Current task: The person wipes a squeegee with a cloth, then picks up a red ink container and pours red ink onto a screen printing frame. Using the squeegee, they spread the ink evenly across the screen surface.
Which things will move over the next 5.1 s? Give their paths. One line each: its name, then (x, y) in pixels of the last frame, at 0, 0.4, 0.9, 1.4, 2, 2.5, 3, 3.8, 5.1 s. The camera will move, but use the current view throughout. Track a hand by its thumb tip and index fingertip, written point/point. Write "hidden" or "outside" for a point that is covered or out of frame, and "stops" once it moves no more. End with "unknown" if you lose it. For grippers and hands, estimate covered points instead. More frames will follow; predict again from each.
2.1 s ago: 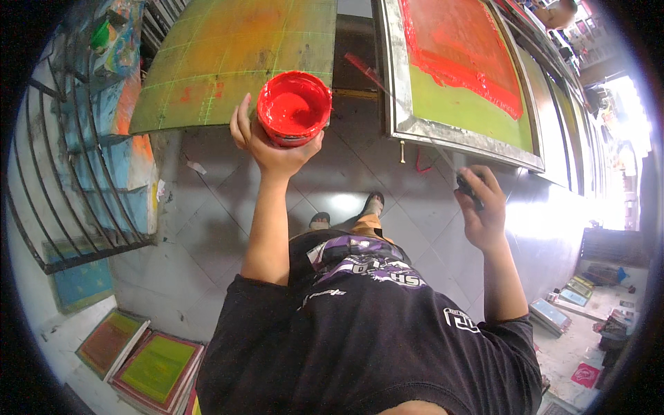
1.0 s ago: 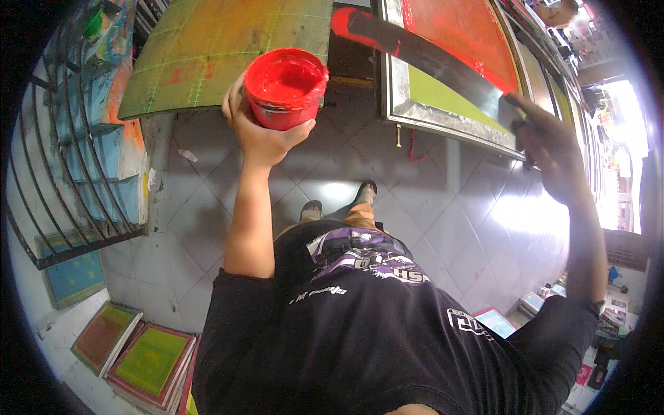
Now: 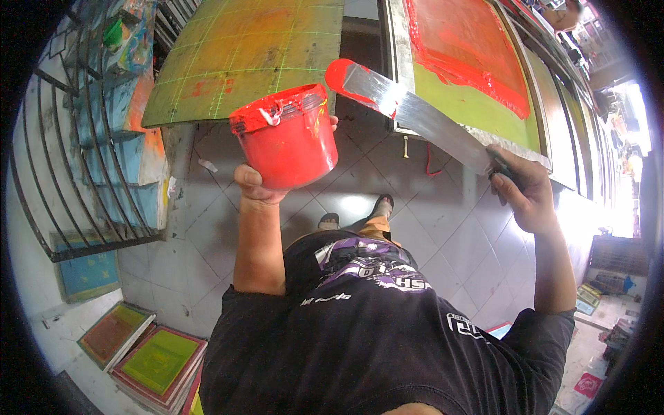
red ink container: (285, 138) (284, 144) (289, 141) (308, 132) (318, 133) (317, 133) (314, 130) (310, 132) (309, 114)
long metal spatula with dark handle: (427, 121) (428, 129) (429, 129) (435, 134) (450, 135) (448, 132) (434, 134) (432, 132) (434, 117)
left hand: (242, 179)/(303, 98) (228, 177)/(308, 103) (252, 177)/(311, 97) (275, 163)/(301, 115) (303, 155)/(318, 128) (302, 154)/(318, 135) (307, 149)/(317, 132) (310, 151)/(317, 135) (330, 141)/(290, 105)
right hand: (496, 180)/(487, 148) (494, 186)/(486, 154) (496, 187)/(488, 153) (503, 186)/(496, 153) (517, 181)/(508, 150) (513, 173)/(503, 145) (495, 177)/(485, 149) (494, 172)/(483, 142) (507, 142)/(492, 132)

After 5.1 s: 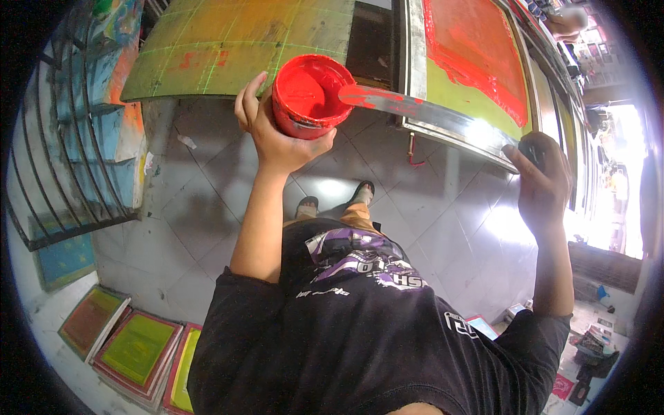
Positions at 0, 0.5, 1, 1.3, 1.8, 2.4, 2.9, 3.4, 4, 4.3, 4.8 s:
red ink container: (312, 96) (313, 98) (326, 101) (333, 109) (334, 108) (328, 106) (317, 93) (307, 86) (304, 85) (303, 85) (297, 81)
long metal spatula with dark handle: (448, 118) (465, 127) (470, 97) (471, 106) (464, 129) (458, 116) (446, 96) (415, 93) (423, 103) (438, 108) (439, 104)
left hand: (332, 128)/(292, 85) (331, 127)/(291, 84) (330, 133)/(299, 81) (338, 134)/(309, 76) (335, 128)/(307, 77) (336, 136)/(303, 83) (332, 130)/(300, 81) (330, 120)/(290, 74) (328, 119)/(282, 70) (328, 119)/(283, 69) (323, 116)/(279, 71)
right hand: (518, 156)/(507, 145) (543, 160)/(541, 143) (555, 130)/(533, 103) (554, 128)/(523, 100) (550, 138)/(519, 120) (541, 135)/(518, 110) (521, 129)/(500, 105) (489, 130)/(468, 106) (499, 145)/(478, 123) (519, 148)/(497, 130) (494, 163)/(486, 140)

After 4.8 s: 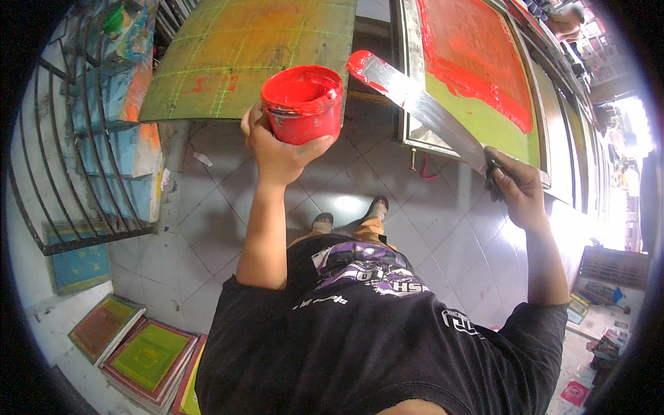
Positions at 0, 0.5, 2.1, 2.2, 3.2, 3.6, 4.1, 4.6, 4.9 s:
red ink container: (302, 105) (309, 119) (312, 117) (312, 117) (317, 113) (326, 111) (328, 112) (322, 113) (321, 113)
long metal spatula with dark handle: (438, 118) (423, 130) (434, 130) (435, 130) (438, 76) (440, 81) (450, 110) (426, 92) (426, 93)
left hand: (328, 137)/(285, 96) (318, 147)/(313, 115) (327, 150)/(290, 106) (328, 150)/(291, 108) (314, 144)/(292, 93) (322, 141)/(302, 89) (327, 142)/(301, 91) (327, 147)/(292, 95) (327, 145)/(293, 95)
right hand: (494, 172)/(485, 151) (491, 181)/(480, 158) (504, 147)/(486, 136) (506, 148)/(488, 138) (529, 78)/(504, 57) (527, 81)/(495, 52) (529, 96)/(508, 84) (520, 91)/(487, 78) (519, 105)/(491, 89)

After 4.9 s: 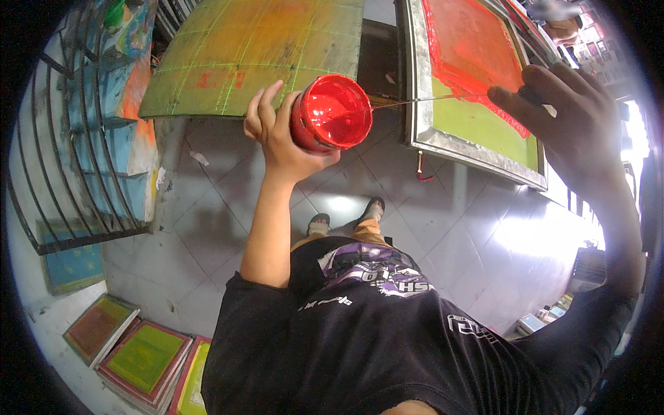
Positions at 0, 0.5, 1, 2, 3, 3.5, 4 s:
red ink container: (331, 113) (331, 112) (339, 101) (251, 92) (234, 100) (234, 102) (228, 104)
long metal spatula with dark handle: (441, 98) (429, 139) (436, 133) (534, 154) (541, 150) (539, 150) (539, 126)
left hand: (335, 146)/(303, 93) (334, 143)/(304, 95) (352, 133)/(313, 79) (281, 92)/(248, 96) (270, 98)/(225, 107) (267, 99)/(224, 102) (265, 102)/(213, 113)
right hand: (528, 113)/(504, 97) (498, 157)/(482, 144) (466, 206)/(440, 177) (545, 185)/(547, 175) (547, 176)/(549, 172) (547, 175)/(548, 171) (546, 151)/(547, 149)

